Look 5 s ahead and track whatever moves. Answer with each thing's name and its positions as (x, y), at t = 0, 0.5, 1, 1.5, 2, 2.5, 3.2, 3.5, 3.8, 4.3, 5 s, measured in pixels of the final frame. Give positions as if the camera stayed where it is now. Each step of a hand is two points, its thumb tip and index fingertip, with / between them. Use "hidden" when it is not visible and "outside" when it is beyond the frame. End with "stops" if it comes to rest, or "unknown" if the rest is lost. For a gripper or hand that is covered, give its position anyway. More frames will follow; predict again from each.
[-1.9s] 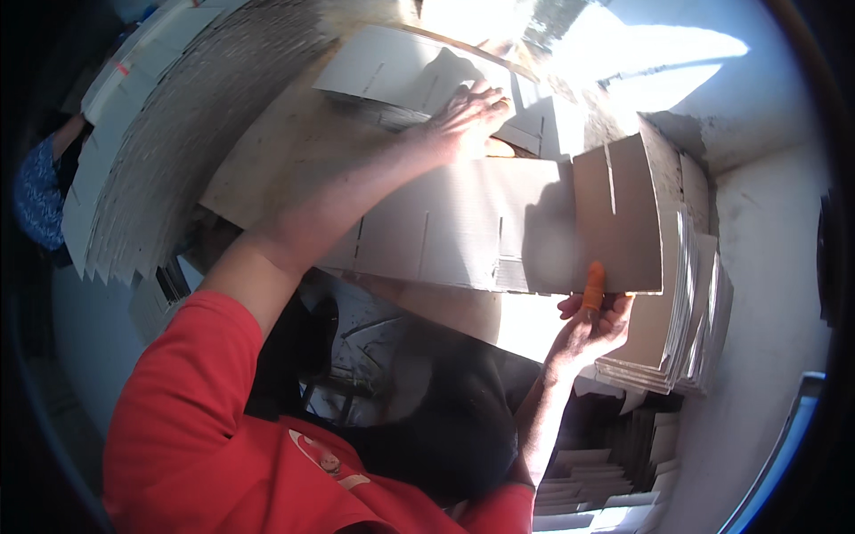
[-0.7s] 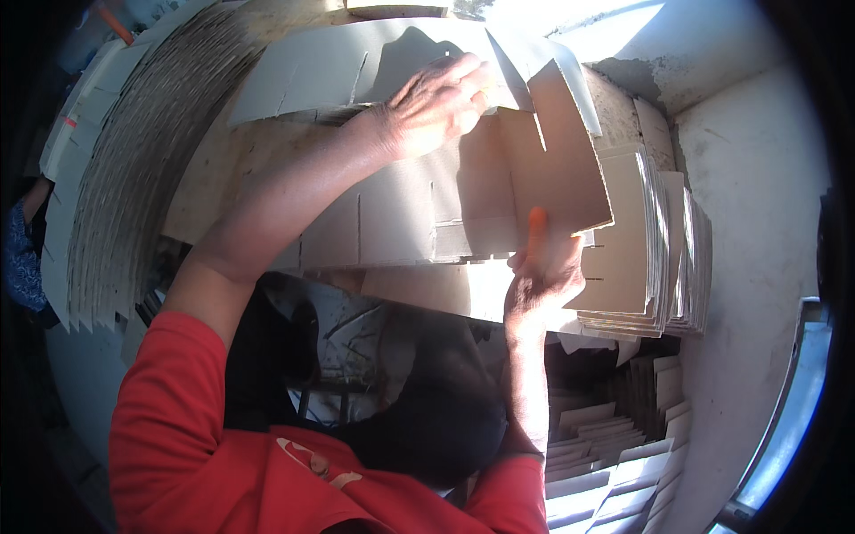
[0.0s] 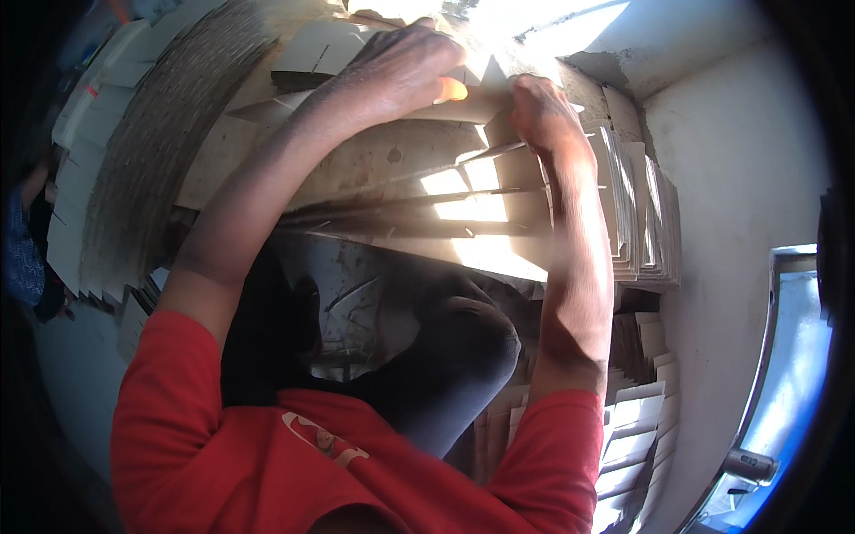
cardboard divider grid: (434, 180) (411, 174) (426, 178) (418, 179) (394, 173) (390, 170) (393, 179) (394, 171) (396, 173) (420, 184) (406, 186)
long slotted cardboard strip: (387, 104) (379, 125) (390, 127) (387, 126) (374, 124) (369, 125) (366, 120) (371, 113) (374, 114) (402, 121) (381, 121)
short slotted cardboard sheet: hidden (571, 183) (579, 187) (605, 179) (542, 142) (517, 146) (482, 157) (470, 154) (461, 167) (468, 182) (466, 180)
short slotted cardboard sheet: hidden hidden hidden hidden hidden hidden (578, 203) (578, 203) (578, 203) (578, 196) (597, 193)
left hand: (444, 84)/(437, 67) (413, 142)/(415, 112) (424, 151)/(427, 129) (441, 216)/(452, 171) (394, 212)/(396, 206) (403, 215)/(401, 205) (375, 132)/(369, 132) (378, 130)/(370, 129) (374, 126)/(367, 122) (357, 161)/(359, 132) (345, 193)/(346, 170)
right hand: (511, 108)/(508, 99) (592, 180)/(613, 164) (604, 226)/(622, 223) (659, 206)/(658, 215) (603, 194)/(630, 151) (572, 196)/(593, 149) (543, 203)/(555, 159) (504, 206)/(512, 153) (492, 219)/(484, 180) (593, 225)/(615, 213) (636, 208)/(637, 226)

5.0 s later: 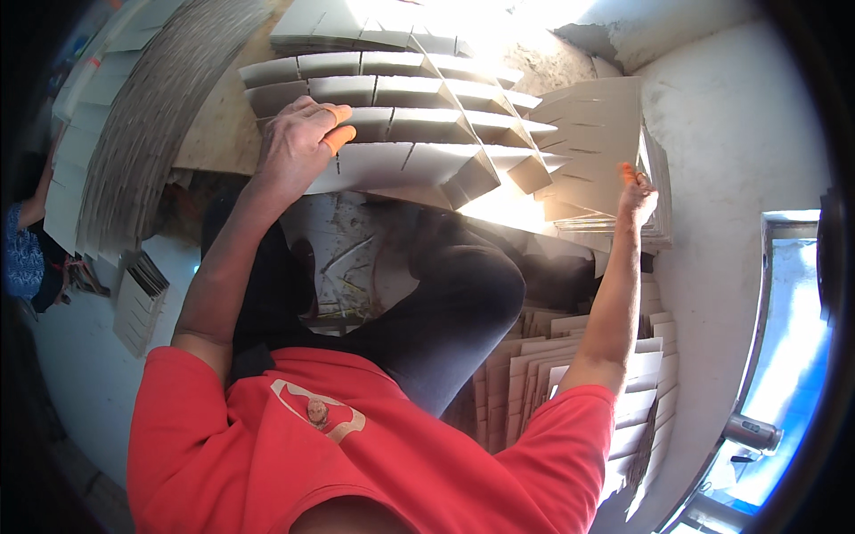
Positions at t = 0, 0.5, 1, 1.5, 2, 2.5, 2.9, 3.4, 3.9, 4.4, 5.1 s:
cardboard divider grid: (403, 124) (390, 111) (346, 113) (342, 111) (340, 110) (356, 113) (379, 113) (396, 112) (404, 117) (401, 117) (320, 117)
long slotted cardboard strip: (381, 65) (368, 63) (326, 65) (321, 66) (316, 64) (321, 64) (339, 59) (376, 63) (385, 61) (386, 61) hidden
short slotted cardboard sheet: (461, 123) (453, 109) hidden hidden hidden hidden hidden (459, 103) (461, 113) (461, 116) hidden
short slotted cardboard sheet: (588, 144) (618, 59) (440, 68) (424, 70) (405, 80) (377, 95) (398, 94) (385, 104) (398, 111) (401, 116) hidden
short slotted cardboard sheet: hidden hidden hidden hidden hidden (564, 145) (564, 145) (564, 145) (564, 145) (583, 144) (332, 75)
left hand: (345, 132)/(346, 110) (374, 158)/(372, 130) (365, 156)/(369, 149) (366, 155)/(368, 150) (365, 152)/(370, 148) (366, 150)/(372, 143) (368, 151)/(372, 140) (371, 150)/(375, 140) (366, 158)/(370, 142) (359, 160)/(365, 137) (309, 161)/(312, 148)
right hand: (627, 161)/(629, 180) (660, 123)/(658, 119) (524, 84)/(536, 51) (501, 81)/(509, 43) (478, 80)/(476, 42) (437, 102)/(422, 62) (442, 101)/(431, 84) (414, 125)/(416, 118) (589, 176)/(615, 167) (623, 180)/(629, 184) (442, 75)/(454, 28)

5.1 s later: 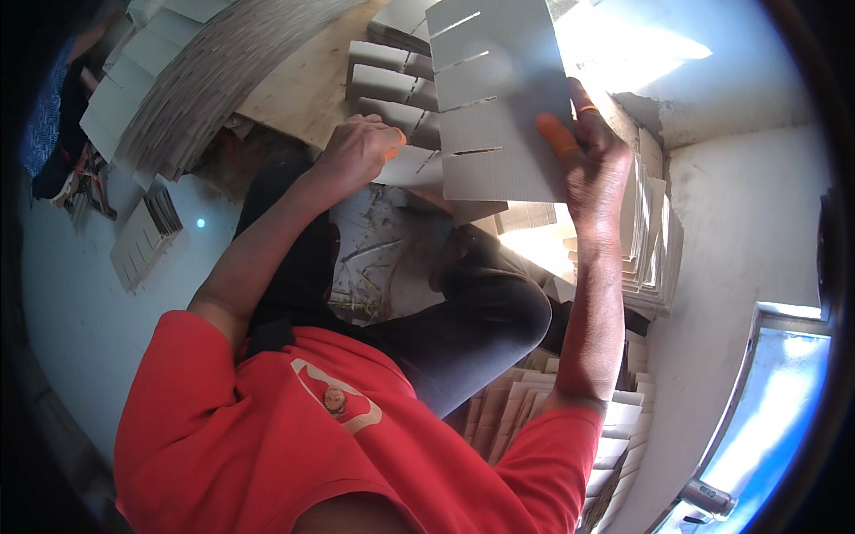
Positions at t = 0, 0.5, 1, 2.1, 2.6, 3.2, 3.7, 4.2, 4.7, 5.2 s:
cardboard divider grid: (414, 117) (399, 109) (454, 114) (473, 121) (447, 117) (137, 64) outside outside hidden hidden
short slotted cardboard sheet: (501, 100) (460, 90) (425, 90) (433, 114) hidden hidden hidden hidden hidden hidden
short slotted cardboard sheet: hidden (610, 199) (610, 199) (610, 199) (610, 199) (610, 199) (610, 199) (615, 202) (627, 182) (656, 164)
long slotted cardboard strip: hidden hidden hidden (445, 25) (445, 25) (445, 25) (445, 25) (445, 25) (493, 51) (487, 54)
left hand: (390, 153)/(398, 142) (383, 149)/(401, 144) (390, 146)/(402, 141) (411, 136)/(438, 93) (422, 106)/(442, 92) (205, 18)/(202, 6) (198, 22)/(191, 3) (419, 80)/(420, 61) (499, 90)/(504, 73) (493, 82)/(497, 78)
right hand: (550, 125)/(570, 90) (511, 111)/(524, 91) (461, 128)/(461, 79) (523, 106)/(558, 93) (501, 155)/(506, 138) (597, 200)/(605, 182) (620, 245)/(629, 238) (624, 240)/(637, 245) (661, 237)/(660, 239) (635, 233)/(635, 230)

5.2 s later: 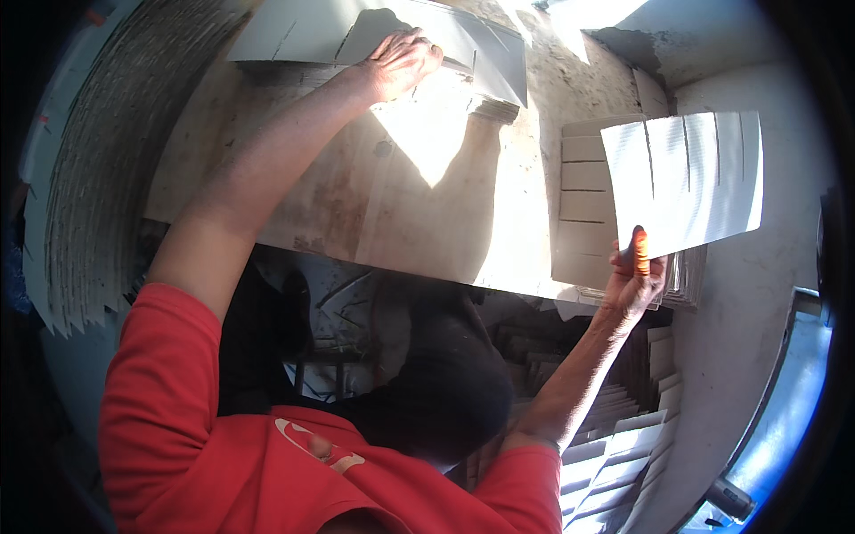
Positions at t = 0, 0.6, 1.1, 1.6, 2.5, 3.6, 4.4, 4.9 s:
short slotted cardboard sheet: (684, 180) (601, 124) (597, 113) (574, 136) (552, 122) stops
long slotted cardboard strip: (381, 37) (362, 56) (367, 98) (353, 100) (367, 171) hidden (375, 229) (376, 231)
long slotted cardboard strip: hidden hidden (381, 26) (381, 26) (357, 34) (360, 163) (387, 164) (390, 165)
long slotted cardboard strip: hidden hidden hidden hidden hidden (378, 41) (362, 33) (373, 44)
left hand: (417, 65)/(422, 57) (440, 80)/(444, 69) (461, 131)/(461, 115) (445, 143)/(455, 133) (424, 79)/(423, 57) (463, 215)/(455, 183) (427, 54)/(427, 54) (452, 62)/(458, 51)
right hand: (649, 247)/(649, 239) (524, 207)/(534, 204) (507, 194)/(516, 196) (557, 193)/(547, 180) (500, 168)/(500, 170) (536, 166)/(529, 173) (525, 172)/(519, 188) (524, 173)/(519, 189)

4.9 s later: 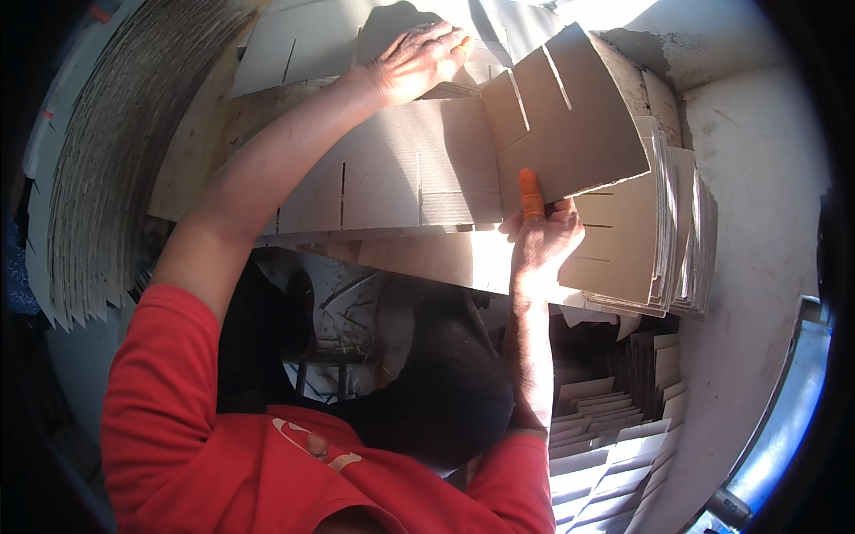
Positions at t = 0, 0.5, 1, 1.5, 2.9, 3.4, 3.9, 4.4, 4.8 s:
short slotted cardboard sheet: (564, 120) (570, 110) (578, 109) (577, 113) (539, 114) (540, 184) (540, 181) (541, 162) (544, 164)
long slotted cardboard strip: (374, 235) (375, 231) (373, 234) (371, 236) (375, 252) (382, 209) (404, 205) (409, 197) (410, 193)
long slotted cardboard strip: (387, 167) (376, 181) (376, 203) (375, 224) (341, 251) (363, 192) (403, 177) (400, 159) (404, 156)
long slotted cardboard strip: (374, 43) (359, 67) (357, 130) (391, 156) (363, 194) (392, 152) (406, 130) (386, 115) (391, 109)
long slotted cardboard strip: hidden hidden (363, 31) (368, 40) (347, 106) (351, 108) (371, 94) (370, 79) (373, 73)
left hand: (456, 61)/(462, 49) (463, 102)/(471, 87) (471, 184)/(490, 158) (432, 74)/(435, 52) (437, 75)/(433, 72) (399, 136)/(392, 105) (378, 113)/(376, 104) (285, 126)/(288, 102) (285, 105)/(291, 80)
right hand: (530, 175)/(525, 192) (549, 176)/(554, 168) (561, 169)/(561, 176) (554, 178)/(554, 185) (562, 139)/(551, 136) (614, 145)/(620, 127) (617, 163)/(633, 148) (641, 176)/(651, 160) (640, 241)/(663, 236)

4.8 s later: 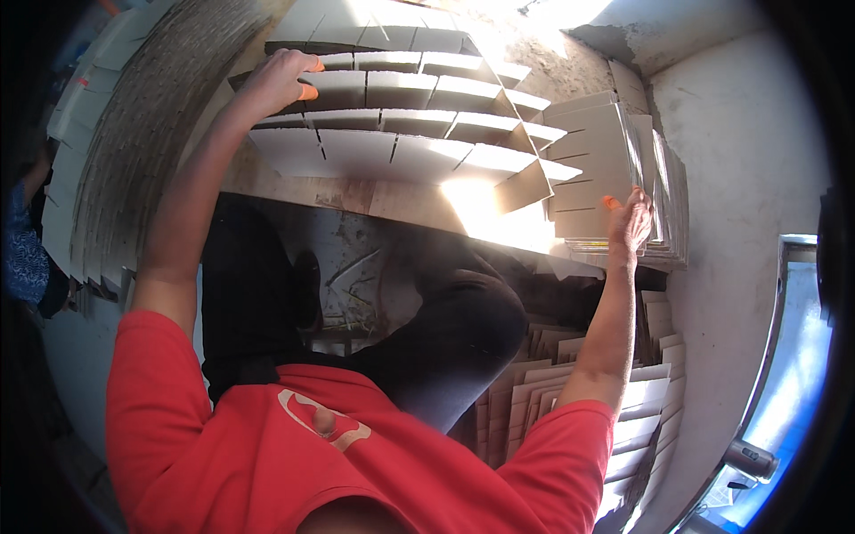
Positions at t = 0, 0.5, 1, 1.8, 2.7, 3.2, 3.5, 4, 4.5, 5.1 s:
short slotted cardboard sheet: (518, 127) (518, 131) hidden hidden hidden hidden (511, 102) (516, 122) (520, 133) hidden
long slotted cardboard strip: (412, 156) (402, 158) (400, 160) (396, 163) (378, 167) (382, 165) (399, 167) (408, 163) (400, 164) (370, 165)
long slotted cardboard strip: (407, 123) (408, 122) (403, 112) (405, 116) (372, 130) (375, 127) (386, 128) (401, 124) (390, 123) (345, 116)
long slotted cardboard strip: (394, 91) (400, 92) (373, 82) (359, 81) (372, 90) (368, 90) (380, 90) (393, 88) (380, 88) (323, 88)
long slotted cardboard strip: (381, 63) (377, 63) (362, 64) (348, 63) (339, 60) (341, 59) (362, 60) (384, 61) (366, 60) (304, 63)
short slotted cardboard sheet: (588, 163) (607, 158) (515, 93) (465, 88) (441, 84) (426, 86) (438, 107) (455, 119) (449, 123) hidden
short slotted cardboard sheet: hidden hidden hidden hidden hidden (578, 158) (578, 158) (583, 161) (657, 90) (426, 74)
left hand: (311, 85)/(315, 66) (375, 127)/(375, 95) (378, 151)/(377, 139) (395, 147)/(389, 134) (380, 54)/(378, 50) (380, 53)/(377, 49) (380, 55)/(379, 47) (337, 92)/(339, 61) (344, 146)/(342, 114) (357, 155)/(358, 145)
right hand: (613, 196)/(633, 190) (645, 172)/(646, 187) (613, 109)/(618, 108) (564, 104)/(580, 69) (539, 98)/(538, 56) (491, 138)/(501, 73) (478, 161)/(478, 115) (605, 197)/(629, 187) (673, 142)/(697, 129) (495, 82)/(503, 22)

